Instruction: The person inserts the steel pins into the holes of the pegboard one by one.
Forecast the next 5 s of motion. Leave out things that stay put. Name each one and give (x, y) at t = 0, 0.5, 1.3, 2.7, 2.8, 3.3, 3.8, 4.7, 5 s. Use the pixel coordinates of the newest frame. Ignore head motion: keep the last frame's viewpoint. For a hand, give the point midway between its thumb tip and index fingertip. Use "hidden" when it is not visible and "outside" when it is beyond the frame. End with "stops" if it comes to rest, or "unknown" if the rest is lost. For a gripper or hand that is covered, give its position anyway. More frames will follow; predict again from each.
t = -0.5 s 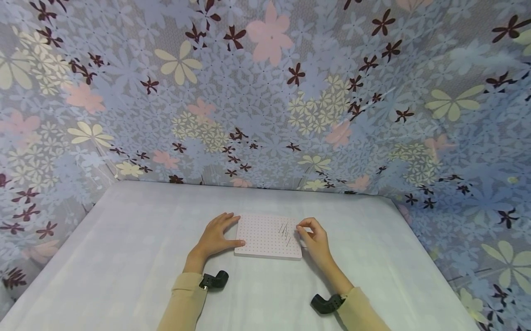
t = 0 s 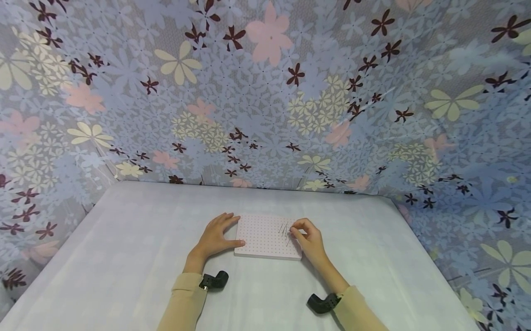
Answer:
thin steel pin: (307, 248) (307, 248) (307, 248) (307, 248) (307, 248) (307, 248) (305, 248) (309, 236) (311, 236)
right hand: (298, 226) (295, 229) (297, 229) (311, 234) (312, 235) (311, 240) (310, 244) (318, 232) (321, 231)

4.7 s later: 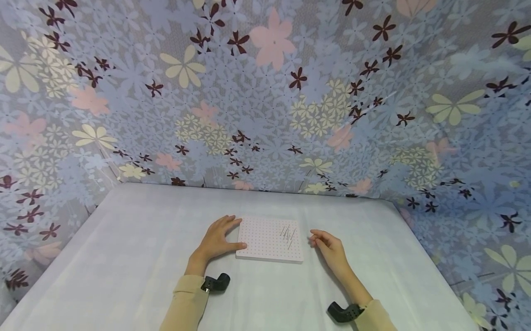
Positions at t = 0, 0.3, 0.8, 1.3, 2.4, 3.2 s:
thin steel pin: (311, 239) (313, 239) (312, 238) (303, 236) (293, 238) (291, 241)
right hand: (319, 235) (323, 233) (320, 231) (310, 230) (300, 236) (298, 236)

